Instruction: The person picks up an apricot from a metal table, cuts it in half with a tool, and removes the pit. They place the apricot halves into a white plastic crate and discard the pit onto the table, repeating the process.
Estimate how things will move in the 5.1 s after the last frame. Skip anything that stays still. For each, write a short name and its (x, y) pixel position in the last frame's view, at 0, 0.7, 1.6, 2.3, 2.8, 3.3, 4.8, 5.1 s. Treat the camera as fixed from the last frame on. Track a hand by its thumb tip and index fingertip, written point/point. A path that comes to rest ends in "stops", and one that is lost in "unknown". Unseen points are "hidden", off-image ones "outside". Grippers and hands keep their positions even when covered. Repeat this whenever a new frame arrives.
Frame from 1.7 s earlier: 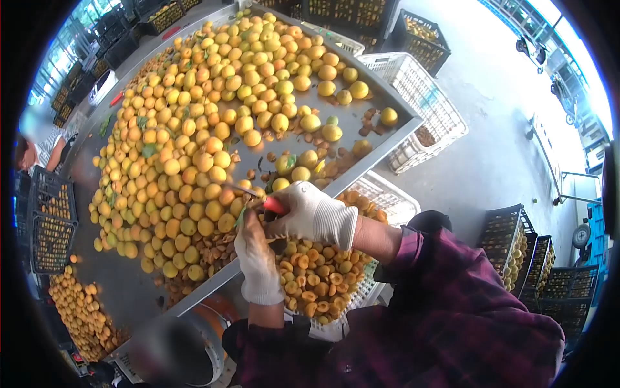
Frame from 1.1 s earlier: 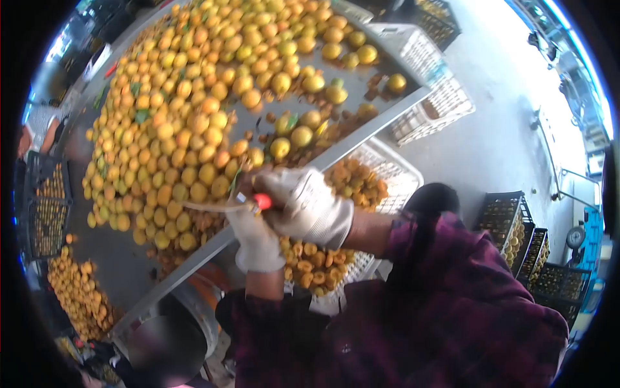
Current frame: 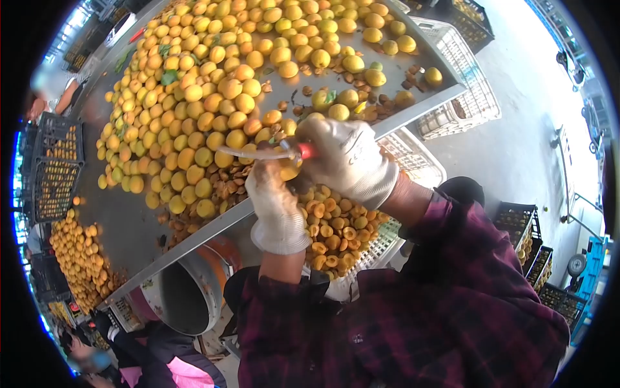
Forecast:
curved knife with red handle: (286, 152) (345, 79) (271, 78) (305, 123) (302, 132) (295, 131) (293, 156) (294, 158)
yellow apricot: hidden hidden (262, 112) (283, 141) (286, 150) (285, 150) (254, 149) (257, 152)
left hand: (260, 150)/(280, 141) (361, 174)/(357, 162) (276, 145)/(244, 114) (305, 158)/(277, 122) (304, 165)/(284, 133) (302, 163)/(284, 137) (263, 151)/(250, 137) (268, 151)/(250, 142)
right hand: (300, 157)/(309, 137) (344, 94)/(354, 82) (275, 117)/(272, 110) (310, 140)/(315, 138) (310, 151)/(312, 128) (294, 145)/(315, 160) (291, 172)/(309, 176) (291, 176)/(309, 180)

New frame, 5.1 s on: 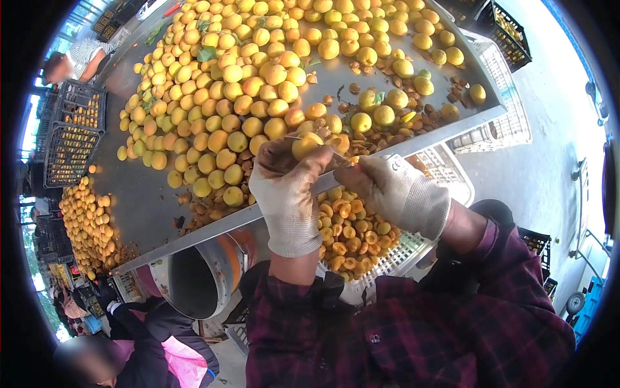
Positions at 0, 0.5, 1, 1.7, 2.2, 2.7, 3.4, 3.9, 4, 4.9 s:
curved knife with red handle: (344, 159) (341, 155) (340, 152) (351, 161) (374, 122) (396, 165) (382, 144) (459, 96) (453, 97) (482, 72)
yellow apricot: (307, 147) (315, 133) (321, 136) (301, 143) (352, 162) (321, 164) (354, 186) (371, 185) (371, 187) (309, 137)
left hand: (320, 149)/(299, 135) (328, 139)/(313, 126) (322, 137)/(322, 125) (292, 149)/(302, 135) (358, 168)/(354, 137) (302, 163)/(339, 145) (339, 167)/(359, 153) (356, 152)/(378, 162) (356, 153)/(375, 157) (293, 120)/(316, 117)
right hand: (340, 178)/(355, 184) (335, 170)/(345, 155) (335, 172)/(339, 137) (350, 182)/(354, 186) (366, 153)/(355, 162) (396, 197)/(384, 189) (367, 171)/(369, 163) (441, 79)/(428, 132) (432, 82)/(421, 136) (476, 57)/(459, 83)

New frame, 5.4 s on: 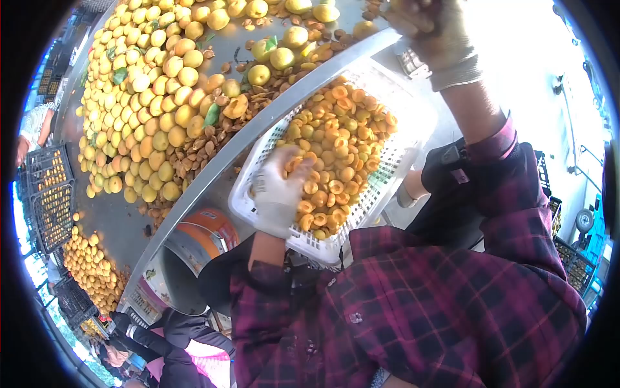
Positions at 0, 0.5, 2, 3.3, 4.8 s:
curved knife with red handle: (427, 53) (448, 91) (347, 80) (338, 125) (228, 70)
white plastic crate of apricot halves: (331, 160) (331, 156) (295, 165) (286, 151) (286, 147)
orange apricot half: (235, 107) (235, 107) (235, 107) (235, 107) (279, 179)
left hand: (303, 162)/(290, 148) (242, 192)/(227, 191) (259, 243)/(253, 245) (259, 221)/(251, 215) (169, 167)/(169, 153)
right hand: outside/(430, 2) (438, 92)/(436, 99) (339, 84)/(340, 89) (341, 137)/(352, 121) (237, 101)/(249, 97)

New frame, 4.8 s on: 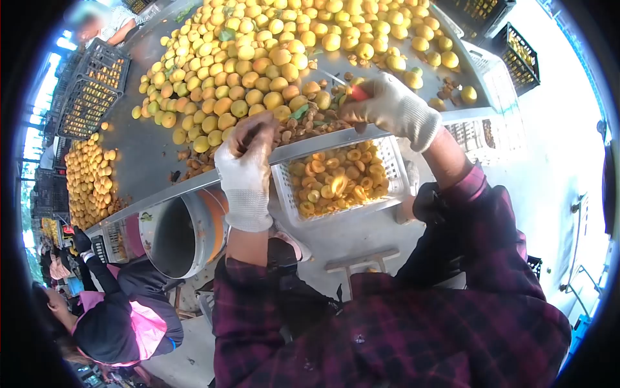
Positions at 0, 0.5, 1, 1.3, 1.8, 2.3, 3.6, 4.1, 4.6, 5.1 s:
curved knife with red handle: (347, 86) (303, 66) (308, 41) (298, 51) (294, 68) (285, 79) (290, 55) (284, 92) (280, 92) (280, 100)
yellow apricot: hidden hidden (270, 79) (278, 80) (279, 83) (271, 91) (252, 82) (239, 88) (239, 86) (243, 92)
left hand: (266, 126)/(268, 117) (269, 91)/(270, 83) (262, 79)/(272, 66) (262, 80)/(274, 61) (272, 81)/(279, 76) (258, 93)/(273, 78) (243, 89)/(252, 67) (225, 92)/(242, 67) (236, 102)/(233, 67) (246, 104)/(232, 72)
right hand: (343, 111)/(349, 114) (305, 87)/(316, 79) (294, 64)/(302, 60) (301, 53)/(304, 83) (294, 77)/(304, 79) (283, 89)/(299, 91) (292, 59)/(295, 90) (282, 99)/(298, 109) (277, 99)/(294, 110) (280, 110)/(297, 112)

